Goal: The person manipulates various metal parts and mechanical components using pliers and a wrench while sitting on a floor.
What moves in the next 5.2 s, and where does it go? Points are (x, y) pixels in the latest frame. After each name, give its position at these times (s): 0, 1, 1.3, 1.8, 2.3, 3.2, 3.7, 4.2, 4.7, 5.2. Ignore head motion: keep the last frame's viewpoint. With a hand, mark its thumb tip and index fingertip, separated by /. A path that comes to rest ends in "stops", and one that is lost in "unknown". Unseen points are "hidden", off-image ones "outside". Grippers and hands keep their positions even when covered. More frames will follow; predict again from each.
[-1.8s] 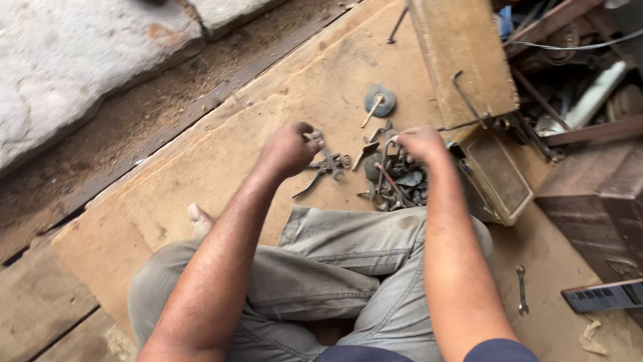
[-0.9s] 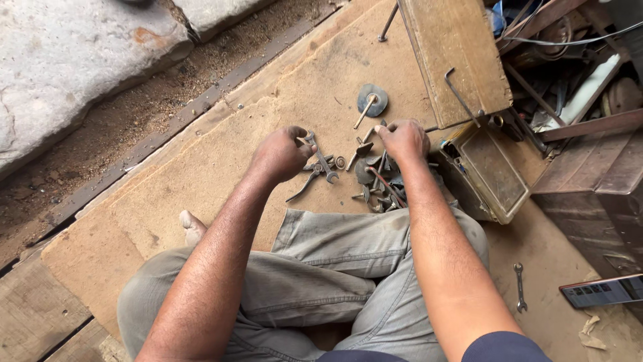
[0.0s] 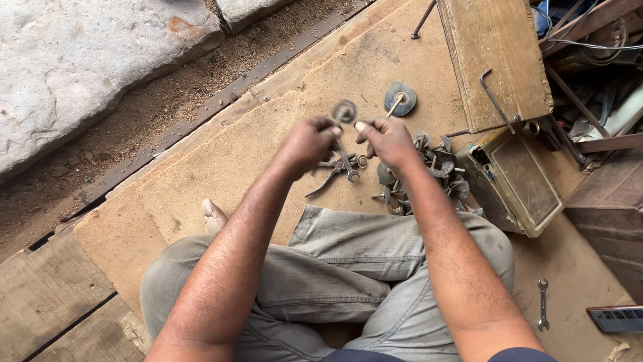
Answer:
open-ended steel wrench: (345, 161) (345, 152) (350, 97) (337, 140) (308, 138) (314, 153) (336, 125) (318, 149) (327, 137) (319, 155)
bent hook bolt with washers and nut: (338, 121) (294, 132) (296, 135) (293, 136) (291, 131) (288, 123) (294, 126) stops
left hand: (337, 131)/(339, 131) (295, 132)/(276, 132) (297, 137)/(279, 138) (273, 134)/(273, 127) (271, 123)/(271, 124) (280, 110)/(277, 110) (283, 110)/(280, 110) (279, 110)/(278, 110) stops
right hand: (358, 126)/(356, 131) (347, 163)/(347, 161) (350, 124)/(349, 123) (334, 148)/(335, 147) (314, 154)/(321, 153) (318, 166)/(327, 167) (330, 145)/(330, 139) (322, 159)/(331, 161) (327, 168)/(329, 163) (328, 169)/(336, 171)

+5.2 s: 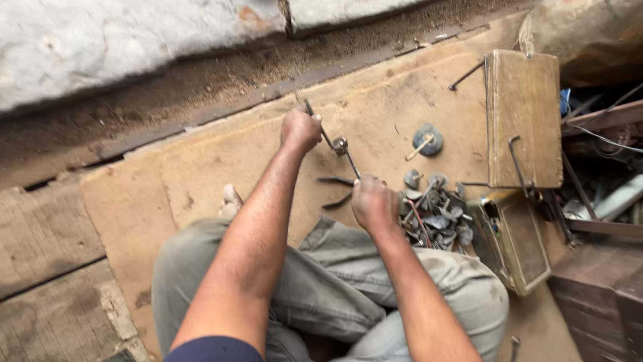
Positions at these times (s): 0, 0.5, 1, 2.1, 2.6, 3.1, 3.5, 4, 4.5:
open-ended steel wrench: (353, 165) (373, 162) (363, 148) (352, 165) (383, 150) (358, 149) (379, 138) (350, 158) (365, 153)
left hand: (321, 117)/(316, 117) (319, 119)/(312, 115) (318, 119)/(308, 114) (320, 115)/(314, 110) (319, 117)/(311, 111) (324, 107)/(319, 104) (320, 111)/(315, 106) (317, 115)/(310, 112) (322, 115)/(314, 105)
right hand: (359, 180)/(365, 183) (366, 176)/(367, 176) (366, 175)/(365, 173) (356, 178)/(361, 180) (374, 168)/(375, 175) (362, 169)/(367, 177) (374, 162)/(373, 168) (356, 172)/(363, 182) (361, 167)/(363, 174)

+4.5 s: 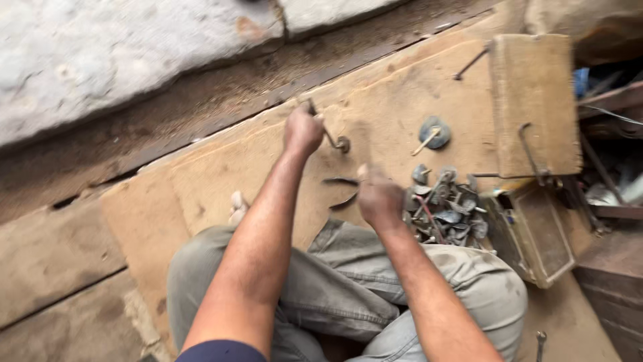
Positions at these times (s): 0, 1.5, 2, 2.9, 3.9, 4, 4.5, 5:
open-ended steel wrench: (367, 153) (375, 141) (375, 143) (357, 153) (361, 146) (357, 140) (377, 125) (376, 119)
bent hook bolt with washers and nut: (328, 135) (333, 110) (338, 126) (336, 141) (336, 141) (335, 143) (340, 138) (339, 137)
left hand: (322, 116)/(314, 106) (337, 97)/(341, 112) (328, 136)/(334, 143) (337, 156)/(333, 169) (340, 155)/(336, 170) (337, 160)/(326, 166) (344, 153)/(341, 169) (339, 159)/(335, 172)
right hand: (362, 167)/(365, 174) (371, 157)/(368, 168) (369, 158)/(369, 168) (357, 165)/(363, 165) (362, 163)/(366, 156) (359, 157)/(364, 162) (372, 149)/(379, 139) (375, 153)/(374, 154)

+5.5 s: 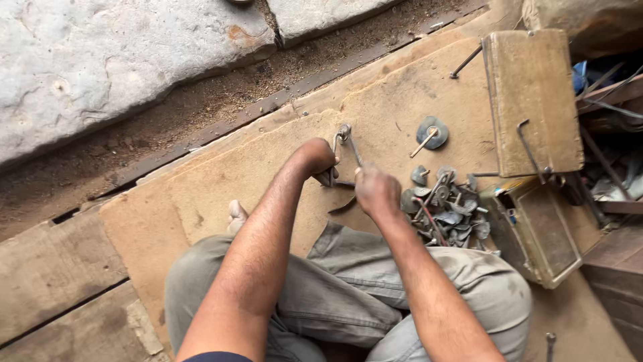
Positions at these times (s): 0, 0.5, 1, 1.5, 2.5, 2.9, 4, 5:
open-ended steel wrench: (356, 154) (381, 131) (362, 136) (365, 150) (400, 128) (367, 139) (365, 145) (378, 145)
bent hook bolt with washers and nut: (336, 144) (339, 141) (336, 149) (341, 145) (337, 122) (342, 107) (370, 124) (355, 133)
left hand: (337, 160)/(331, 169) (337, 162)/(329, 170) (339, 162)/(333, 172) (342, 163)/(330, 164) (331, 139)/(333, 135) (336, 105)/(331, 117) (369, 126)/(361, 139) (356, 138)/(339, 138)
right hand: (360, 167)/(363, 175) (373, 159)/(374, 160) (366, 160)/(372, 154) (365, 161)/(370, 166) (392, 145)/(385, 141) (371, 149)/(362, 158) (361, 150)/(351, 157) (384, 152)/(386, 152)

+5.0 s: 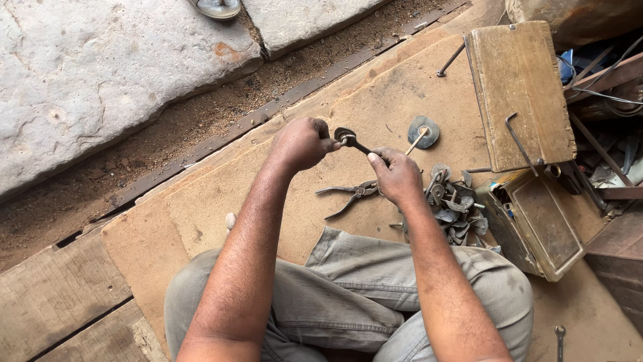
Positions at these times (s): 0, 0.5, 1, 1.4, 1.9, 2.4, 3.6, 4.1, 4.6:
open-ended steel wrench: (366, 151) (369, 153) (368, 159) (373, 160) (373, 162) (370, 142) (359, 148) stops
bent hook bolt with washers and nut: (341, 141) (344, 146) (345, 155) (350, 157) (351, 159) (331, 112) (358, 132) (357, 131) (355, 126)
left hand: (341, 146)/(325, 147) (341, 152)/(325, 157) (352, 143)/(329, 156) (358, 148)/(331, 158) (358, 154)/(332, 160) (325, 111)/(322, 115) (356, 131)/(348, 115) (348, 125)/(350, 113) (359, 130)/(349, 113)
right hand: (372, 157)/(374, 157) (372, 157)/(377, 154) (375, 150)/(383, 169) (382, 148)/(391, 168) (378, 149)/(391, 169) (373, 152)/(370, 155) (359, 151)/(346, 152) (358, 150)/(349, 161) (361, 152)/(349, 151)

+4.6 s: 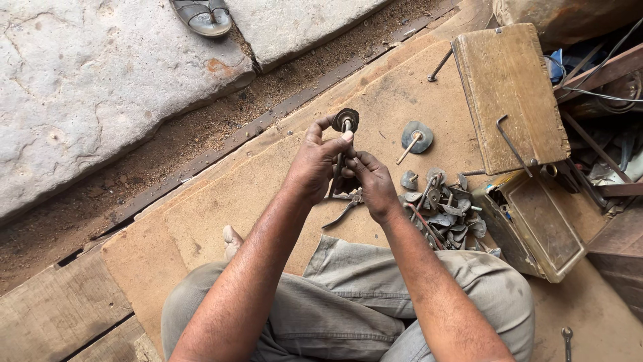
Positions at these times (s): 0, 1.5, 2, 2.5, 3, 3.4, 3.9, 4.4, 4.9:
open-ended steel wrench: (350, 151) (353, 156) (346, 166) (348, 158) (349, 157) (351, 155) (356, 151) (344, 172) (342, 171)
bent hook bolt with washers and nut: (346, 132) (350, 134) (352, 143) (340, 142) (337, 146) (338, 144) (322, 141) (313, 167) (315, 164)
left hand: (349, 136)/(339, 119) (352, 136)/(340, 109) (358, 142)/(344, 127) (343, 159)/(328, 123) (342, 153)/(327, 128) (337, 143)/(341, 135) (318, 142)/(322, 138) (311, 162)/(311, 163) (302, 166)/(305, 167)
right hand: (353, 157)/(341, 156) (359, 155)/(350, 156) (356, 157)/(346, 155) (352, 158)/(349, 161) (351, 160)/(352, 161) (352, 157)/(349, 164) (358, 158)/(358, 156) (350, 180)/(354, 174) (343, 179)/(346, 175)

